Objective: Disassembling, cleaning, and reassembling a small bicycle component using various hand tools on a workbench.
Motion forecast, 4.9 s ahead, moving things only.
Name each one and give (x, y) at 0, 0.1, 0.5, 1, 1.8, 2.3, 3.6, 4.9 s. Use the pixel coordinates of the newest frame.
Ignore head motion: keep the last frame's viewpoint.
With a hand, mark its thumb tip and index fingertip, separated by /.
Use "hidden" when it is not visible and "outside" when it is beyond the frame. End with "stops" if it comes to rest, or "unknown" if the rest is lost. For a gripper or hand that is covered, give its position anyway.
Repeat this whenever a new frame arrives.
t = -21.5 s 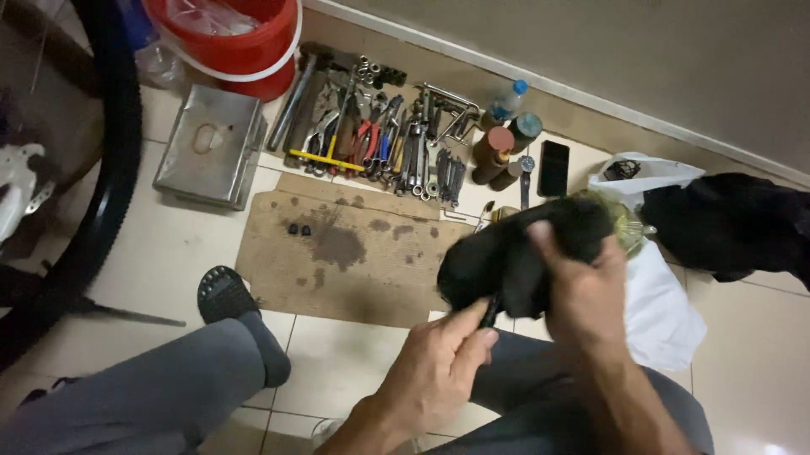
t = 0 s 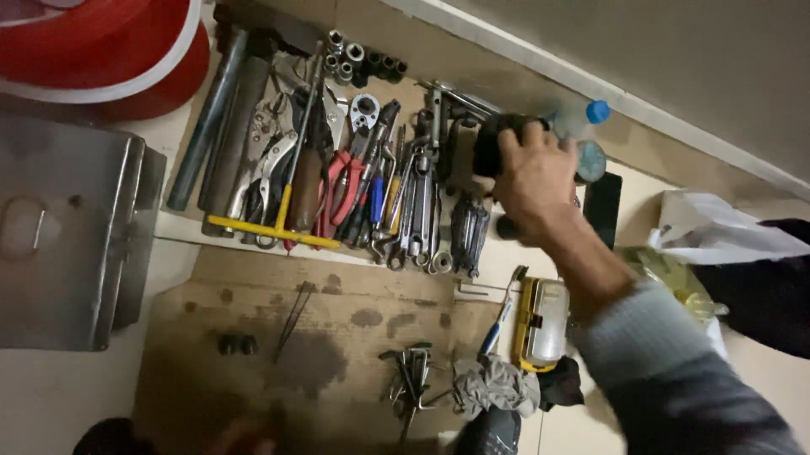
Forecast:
black cleaning cloth: (504, 145) (505, 155) (494, 431) outside hidden hidden hidden outside
pair of thin dark metal rods: (292, 320) (292, 320) (292, 320) (295, 331) hidden hidden hidden outside
right hand: (504, 183)/(507, 144) (518, 172)/(534, 129) (520, 452)/(517, 403) outside unknown

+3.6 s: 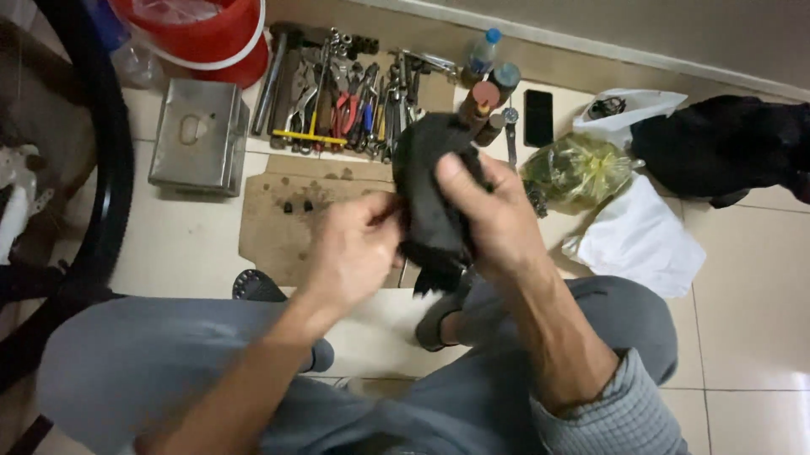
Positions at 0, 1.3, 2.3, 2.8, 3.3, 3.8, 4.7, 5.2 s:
black cleaning cloth: (437, 196) (389, 260) (373, 282) (360, 226) (353, 239) (376, 263) (399, 222) (421, 209)
pair of thin dark metal rods: hidden (368, 199) (347, 193) (341, 184) (332, 184) (317, 187) (368, 180) (407, 175)
left hand: (404, 215)/(419, 219) (382, 192)/(379, 206) (311, 145)/(326, 149) (336, 156)/(339, 172) (323, 156)/(328, 173) (294, 134)/(298, 173) (377, 185)/(369, 196) (398, 243)/(395, 227)
right hand: (437, 160)/(434, 175) (373, 247)/(385, 252) (370, 266)/(379, 274) (350, 221)/(374, 219) (354, 233)/(375, 232) (380, 253)/(384, 246) (384, 210)/(396, 203) (423, 189)/(437, 191)

